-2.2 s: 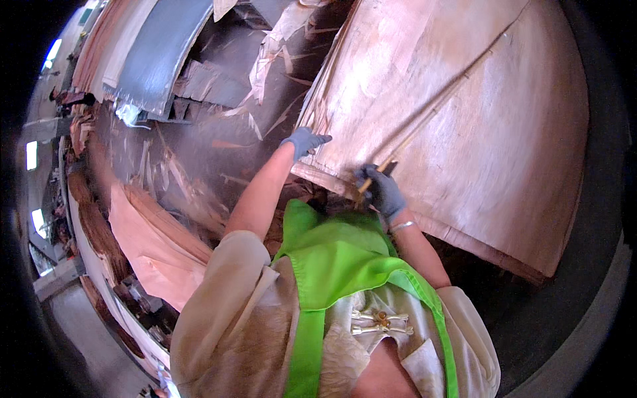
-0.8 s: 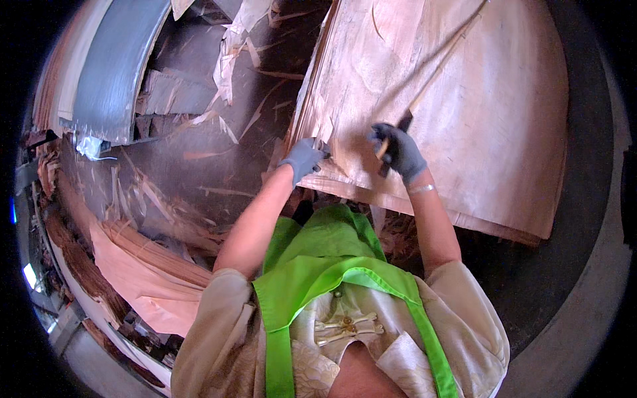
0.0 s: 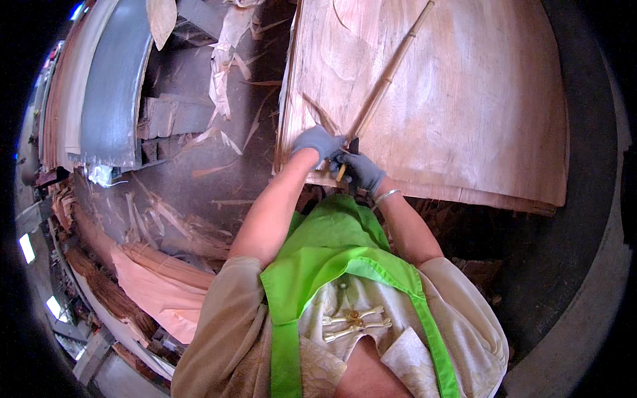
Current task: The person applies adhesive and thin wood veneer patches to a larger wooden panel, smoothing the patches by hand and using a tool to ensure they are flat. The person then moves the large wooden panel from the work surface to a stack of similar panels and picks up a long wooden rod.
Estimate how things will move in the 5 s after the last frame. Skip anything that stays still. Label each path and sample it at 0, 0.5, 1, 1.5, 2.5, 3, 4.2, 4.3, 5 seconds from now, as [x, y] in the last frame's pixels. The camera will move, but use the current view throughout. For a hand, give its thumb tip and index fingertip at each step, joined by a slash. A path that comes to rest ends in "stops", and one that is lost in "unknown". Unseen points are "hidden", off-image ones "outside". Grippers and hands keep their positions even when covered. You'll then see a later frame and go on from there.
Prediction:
long bamboo rod: [388, 80] [386, 84] [379, 62] [369, 54] [439, 65] [390, 8] outside outside [55, 135]
small black knife: [353, 151] [351, 151] [353, 116] [339, 107] [421, 149] hidden hidden hidden [90, 170]
small veneer scrap: [318, 114] [306, 125] [300, 118] [304, 122] [241, 246] [185, 148] hidden hidden hidden
long narrow veneer strip: [161, 20] [161, 20] [161, 20] [161, 20] [161, 20] [161, 20] [129, 27] [119, 43] [102, 174]
left hand: [341, 137]/[321, 144] [320, 148]/[317, 150] [315, 145]/[314, 148] [319, 146]/[318, 146] [239, 264]/[233, 261] [197, 158]/[197, 155] [208, 104]/[211, 105] [195, 144]/[198, 142] [100, 216]/[105, 208]
right hand: [339, 157]/[333, 162] [338, 154]/[331, 158] [335, 123]/[325, 124] [323, 114]/[315, 113] [409, 143]/[408, 149] [363, 169]/[366, 177] [191, 66]/[192, 67] [173, 77]/[173, 78] [89, 175]/[92, 178]

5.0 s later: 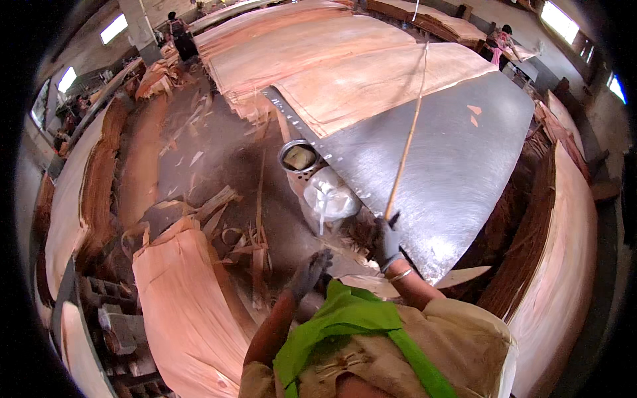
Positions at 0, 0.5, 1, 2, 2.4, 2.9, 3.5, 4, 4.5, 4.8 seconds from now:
long bamboo rod: [413, 124] [324, 116] [306, 87] [326, 54] [341, 56] [375, 20] [274, 118] hidden hidden hidden
small black knife: [392, 221] [338, 177] [336, 127] [331, 141] [308, 106] [287, 73] hidden hidden hidden hidden
large pale veneer sheet: [373, 82] [373, 82] [373, 82] [377, 101] [376, 95] [385, 95] [368, 81] [360, 76] [367, 76] [380, 93]
left hand: [324, 255]/[329, 252] [255, 201]/[258, 202] [214, 172]/[216, 164] [250, 100]/[254, 100] [282, 99]/[286, 99] [272, 122]/[277, 125] [277, 116]/[277, 119] [273, 92]/[274, 97] [266, 93]/[270, 94] [262, 91]/[273, 95]
right hand: [379, 217]/[375, 222] [328, 174]/[320, 179] [329, 116]/[336, 131] [327, 136]/[330, 141] [323, 91]/[327, 90] [287, 74]/[291, 75] [285, 89]/[291, 89] [311, 77]/[310, 80] [336, 46]/[341, 52] [350, 124]/[351, 129]

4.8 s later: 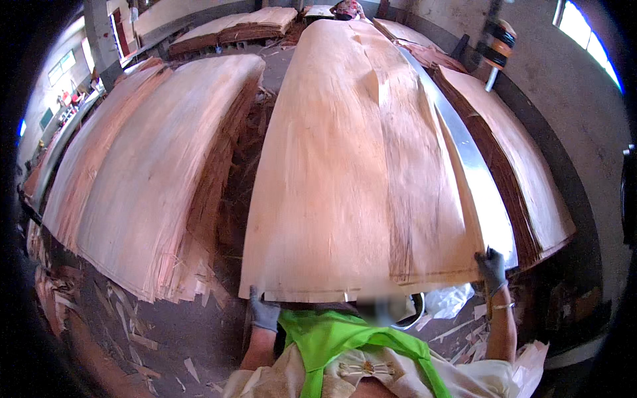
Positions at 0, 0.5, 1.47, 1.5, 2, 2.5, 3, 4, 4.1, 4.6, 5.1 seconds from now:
long bamboo rod: hidden hidden hidden hidden [474, 280] [480, 268] [508, 260] [452, 183] [451, 180] [396, 137] hidden
small black knife: hidden hidden [484, 223] [485, 224] hidden hidden hidden hidden hidden hidden outside
large pale veneer sheet: [358, 159] [372, 161] [373, 151] [375, 150] [390, 160] [387, 162] [408, 163] [437, 176] stops
left hand: [253, 282]/[266, 271] [264, 256]/[261, 250] [291, 252]/[277, 251] [293, 252]/[276, 252] [351, 263]/[344, 255] [324, 250]/[324, 256] [327, 250]/[330, 259] [428, 261]/[432, 265] [429, 257]/[434, 264] [365, 228]/[355, 220] [443, 252]/[444, 241]
right hand: [478, 252]/[480, 254] [481, 240]/[483, 241] [476, 225]/[477, 229] [476, 227]/[476, 232] [466, 305]/[468, 309] [472, 285]/[472, 288] [503, 282]/[504, 282] [446, 265]/[443, 261] [435, 268]/[431, 264] [454, 370]/[448, 371] outside

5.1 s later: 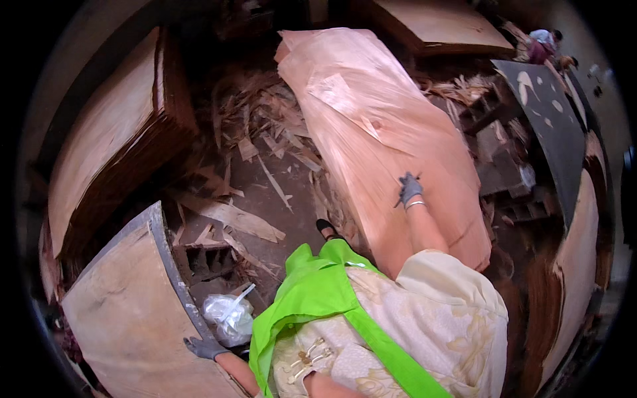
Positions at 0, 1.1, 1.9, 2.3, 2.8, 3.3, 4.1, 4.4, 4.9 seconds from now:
small black knife: [400, 199] [314, 37] [116, 64] [77, 122] [61, 213] [37, 273] [94, 274] stops
pink veneer patch with a knot: [383, 139] [307, 76] [125, 121] [87, 175] [78, 242] [38, 264] [107, 294] [107, 289] [111, 291]
left hand: [194, 333]/[186, 333] [230, 132]/[207, 123] [91, 144]/[89, 139] [64, 216]/[62, 216] [82, 309]/[81, 310] [62, 302]/[63, 317] [140, 261]/[145, 270] [122, 258]/[123, 265] [117, 258]/[118, 262]
right hand: [408, 172]/[403, 178] [310, 23]/[314, 16] [108, 59]/[106, 62] [75, 124]/[70, 117] [63, 213]/[64, 212] [38, 271]/[37, 276] [93, 276]/[95, 280] stops

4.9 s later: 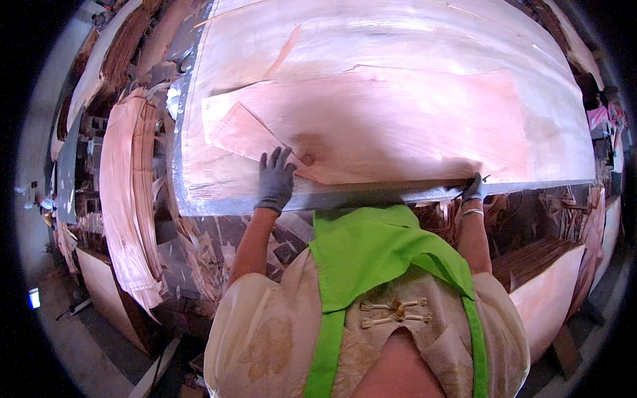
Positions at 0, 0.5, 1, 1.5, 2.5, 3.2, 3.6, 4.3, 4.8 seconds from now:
small black knife: [481, 180] [467, 164] [473, 171] [489, 182] [437, 164] [440, 161] [438, 160] [335, 161] [258, 155]
pink veneer patch with a knot: [373, 127] [369, 133] [386, 120] [374, 129] [366, 134] stops
left hand: [291, 173]/[295, 168] [294, 179]/[296, 169] [293, 183]/[295, 170] [320, 205]/[330, 178] [276, 154]/[280, 136] [264, 188]/[263, 176] [260, 156]/[251, 159] [263, 165]/[256, 153] [264, 162]/[247, 154]
right hand: [477, 168]/[473, 170] [470, 162]/[466, 162] [468, 167]/[465, 172] [483, 176]/[486, 178] [431, 164]/[433, 165] [433, 161]/[438, 168] [431, 161]/[433, 160] [336, 169]/[332, 161] [264, 159]/[270, 156]

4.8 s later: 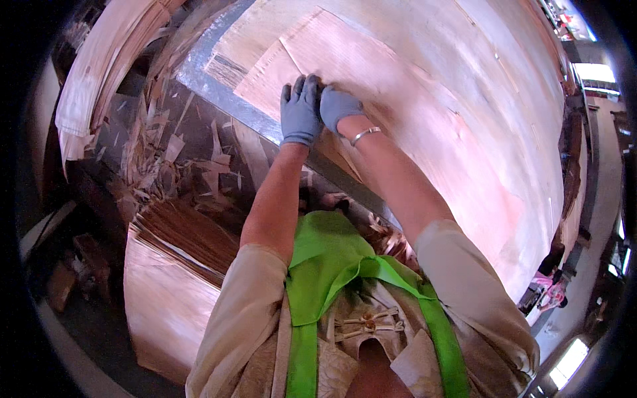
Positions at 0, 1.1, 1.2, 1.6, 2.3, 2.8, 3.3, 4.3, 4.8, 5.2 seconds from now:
small black knife: [321, 88] [327, 94] [316, 94] [374, 113] [422, 135] [474, 210] [458, 299] [426, 212] stops
left hand: [323, 100]/[317, 78] [330, 104]/[304, 74] [328, 106]/[304, 74] [326, 105]/[321, 83] [416, 143]/[423, 117] [406, 135]/[422, 122] [406, 134]/[421, 121] [377, 115]/[376, 86] [266, 70]/[242, 54] [263, 53]/[257, 51]
right hand: [326, 97]/[330, 99] [341, 102]/[340, 99] [334, 99]/[333, 96] [389, 121]/[390, 121] [428, 147]/[426, 142] [475, 210]/[477, 203] [455, 301]/[456, 299] [430, 208]/[437, 211] stops

